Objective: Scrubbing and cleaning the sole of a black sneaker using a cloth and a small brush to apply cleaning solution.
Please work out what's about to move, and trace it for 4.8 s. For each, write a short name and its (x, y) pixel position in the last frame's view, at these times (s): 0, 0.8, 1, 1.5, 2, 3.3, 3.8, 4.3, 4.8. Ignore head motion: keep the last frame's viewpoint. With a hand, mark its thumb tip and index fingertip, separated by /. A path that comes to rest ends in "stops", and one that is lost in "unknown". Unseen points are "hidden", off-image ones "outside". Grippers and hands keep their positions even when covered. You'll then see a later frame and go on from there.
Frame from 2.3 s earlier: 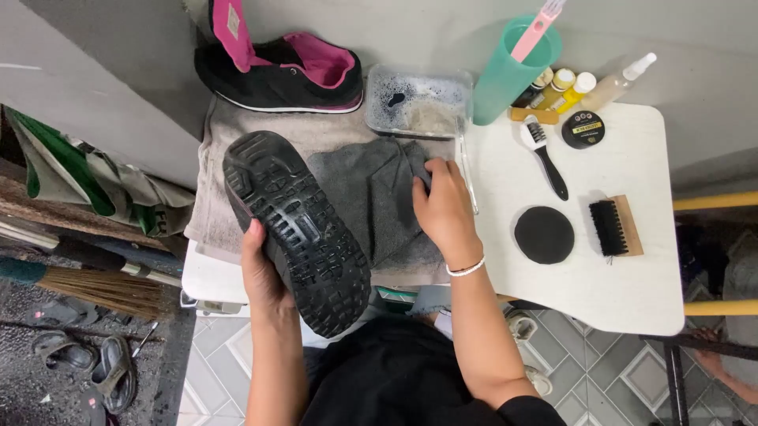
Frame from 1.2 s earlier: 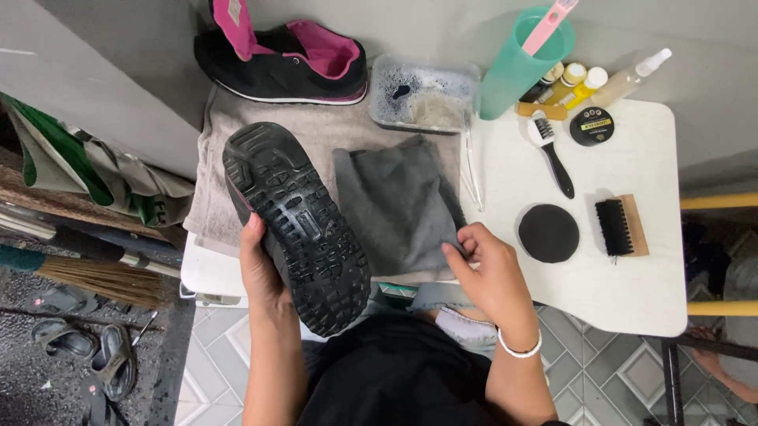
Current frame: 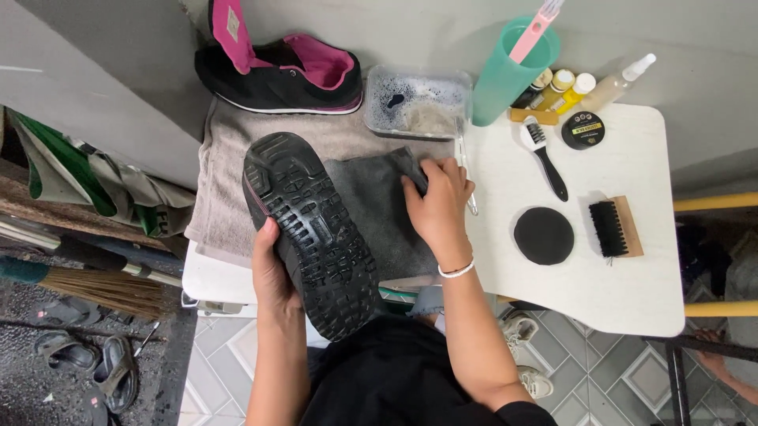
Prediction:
black and pink sneaker: (313, 233) (326, 237) (336, 236) (346, 243) (348, 243) (380, 259) (389, 258) (409, 263) (419, 258)
dark gray cloth: (386, 211) (468, 309) (464, 259) (453, 276) (462, 280) (512, 210) (506, 229) (516, 238) (541, 234)
left hand: (267, 215)/(283, 207) (288, 206)/(306, 194) (298, 203)/(320, 191) (319, 214)/(337, 205) (318, 209)/(338, 201) (361, 213)/(369, 225) (373, 217)/(373, 228) (402, 224)/(392, 234) (405, 226)/(398, 232)
right hand: (405, 178)/(418, 173) (500, 282)/(462, 231) (470, 225)/(455, 212) (457, 256)/(451, 221) (490, 249)/(452, 201) (430, 209)/(421, 205) (441, 216)/(432, 212) (448, 238)/(440, 233) (462, 237)/(456, 237)

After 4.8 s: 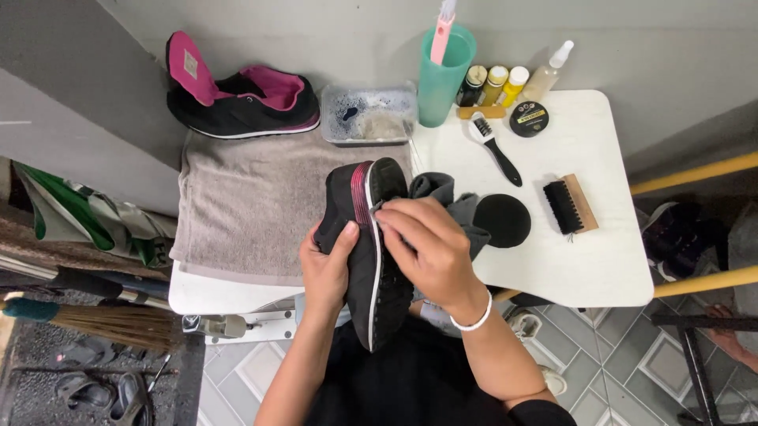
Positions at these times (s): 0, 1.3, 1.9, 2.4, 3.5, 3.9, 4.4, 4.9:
black and pink sneaker: (371, 248) (350, 243) (342, 242) (352, 250) (357, 246) (356, 248) (361, 252) (353, 246)
dark gray cloth: (451, 206) (439, 221) (435, 219) (414, 218) (444, 222) (430, 214) (451, 222) (459, 224)
left hand: (352, 220)/(350, 228) (328, 227)/(322, 229) (314, 216)/(313, 227) (321, 215)/(322, 227) (337, 217)/(335, 225) (336, 221)/(332, 234) (339, 220)/(338, 229) (323, 218)/(321, 231)
right hand: (384, 218)/(376, 218) (380, 220)/(371, 219) (360, 224)/(352, 223) (372, 213)/(361, 213) (372, 220)/(368, 215) (365, 227)/(359, 221) (378, 220)/(372, 216) (389, 219)/(381, 216)

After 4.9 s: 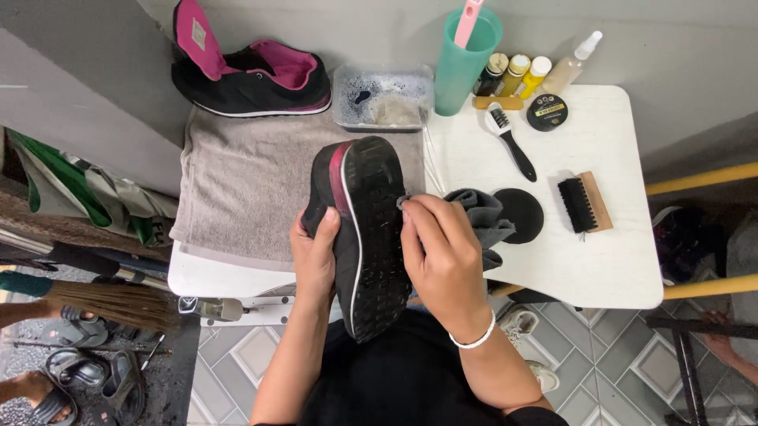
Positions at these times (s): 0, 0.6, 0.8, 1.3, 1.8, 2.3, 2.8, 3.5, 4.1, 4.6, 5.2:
black and pink sneaker: (364, 235) (365, 236) (364, 236) (360, 229) (356, 229) (363, 235) (361, 235) (348, 232) (355, 236) (358, 231) (353, 230)
dark gray cloth: (483, 218) (458, 209) (484, 216) (457, 229) (472, 225) (447, 212) (473, 227) (465, 223) (464, 210) (469, 206) (435, 211)
left hand: (335, 204)/(331, 217) (336, 206)/(334, 217) (332, 206)/(332, 218) (338, 200)/(337, 217) (330, 204)/(330, 214) (336, 205)/(334, 217) (334, 203)/(334, 217) (312, 199)/(316, 215) (322, 202)/(325, 218) (327, 202)/(327, 213) (326, 206)/(326, 220)
right hand: (409, 208)/(401, 206) (392, 213)/(379, 209) (418, 202)/(407, 199) (380, 224)/(374, 220) (404, 210)/(396, 207) (382, 227)/(370, 228) (399, 220)/(391, 221) (429, 198)/(421, 198) (411, 185)/(400, 181) (406, 203)/(398, 200) (366, 229)/(356, 229)

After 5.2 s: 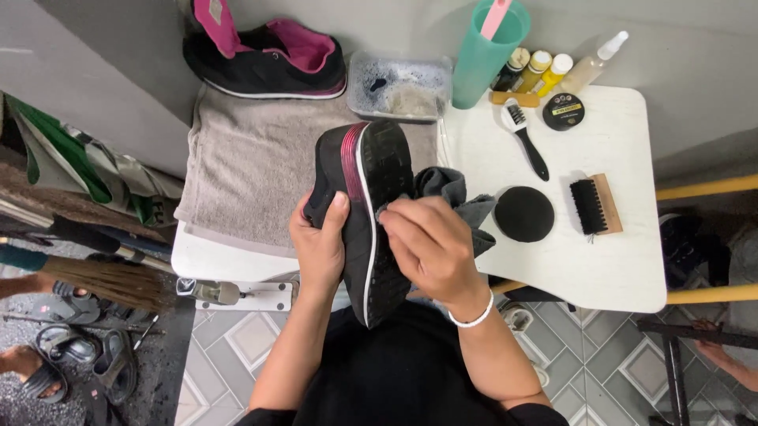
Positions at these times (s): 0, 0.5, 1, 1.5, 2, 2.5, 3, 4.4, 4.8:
dark gray cloth: (458, 204) (462, 220) (465, 209) (462, 213) (481, 205) (469, 225) (480, 225) stops
left hand: (339, 193)/(338, 207) (344, 193)/(343, 204) (336, 191)/(336, 202) (332, 185)/(330, 200) (330, 183)/(331, 200) (322, 170)/(324, 192) (328, 193)/(328, 208) (323, 180)/(326, 202) (325, 181)/(328, 200)
right hand: (387, 218)/(376, 218) (388, 223)/(380, 220) (396, 214)/(384, 211) (387, 216)/(377, 210) (411, 206)/(401, 198) (396, 239)/(384, 239) (404, 206)/(399, 200) (411, 224)/(402, 219) (411, 213)/(405, 207)

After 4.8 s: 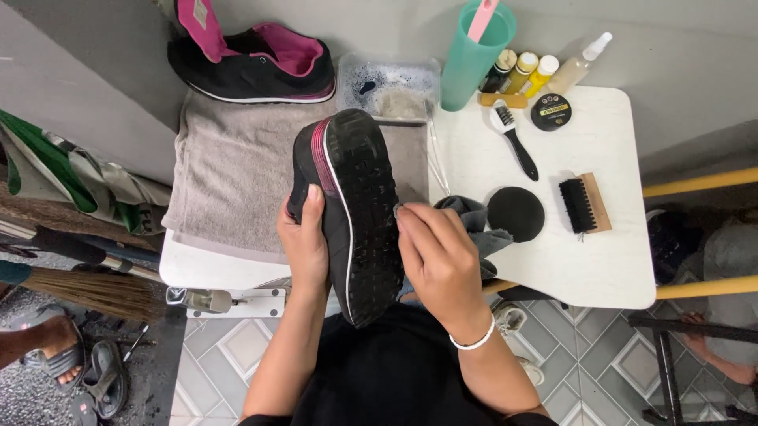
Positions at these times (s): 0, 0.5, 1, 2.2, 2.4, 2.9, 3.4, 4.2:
dark gray cloth: (474, 227) (472, 217) (464, 223) (448, 225) (443, 227) (450, 231) (467, 241) (473, 236)
left hand: (315, 187)/(319, 206) (313, 186)/(319, 204) (318, 186)/(321, 205) (323, 184)/(320, 211) (340, 185)/(331, 212) (336, 182)/(337, 205) (330, 183)/(331, 202) (328, 183)/(331, 200)
right hand: (403, 217)/(397, 212) (423, 210)/(413, 204) (396, 228)/(383, 222) (376, 233)/(368, 233) (375, 237)/(362, 238) (387, 233)/(376, 230) (390, 233)/(384, 232) (397, 217)/(389, 215)

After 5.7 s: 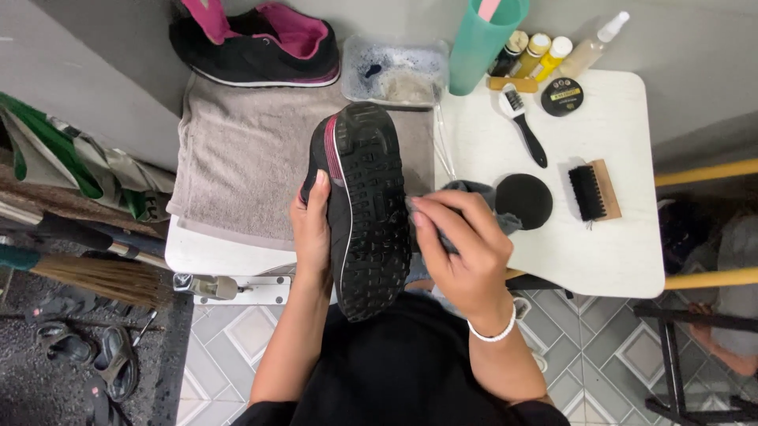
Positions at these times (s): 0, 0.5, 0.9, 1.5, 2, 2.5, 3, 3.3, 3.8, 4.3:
black and pink sneaker: (361, 209) (357, 212) (374, 226) (357, 201) (351, 204) (352, 204) (350, 199) (345, 195) (338, 187) (355, 197)
dark gray cloth: (480, 208) (468, 229) (494, 202) (476, 231) (464, 224) (470, 225) (477, 226) (468, 231) (458, 232) (478, 224)
left hand: (326, 164)/(333, 184) (325, 167)/(329, 190) (346, 176)/(348, 195) (317, 149)/(330, 173) (315, 156)/(327, 176) (308, 157)/(324, 173) (306, 156)/(320, 173) (300, 168)/(313, 187) (306, 172)/(316, 192) (311, 166)/(322, 187)
right hand: (420, 209)/(411, 202) (385, 239)/(378, 237) (410, 185)/(407, 176) (408, 225)/(397, 216) (396, 233)/(383, 228) (400, 234)/(386, 227) (412, 225)/(404, 224) (396, 228)/(390, 225) (377, 240)/(375, 240) (409, 226)/(403, 225)

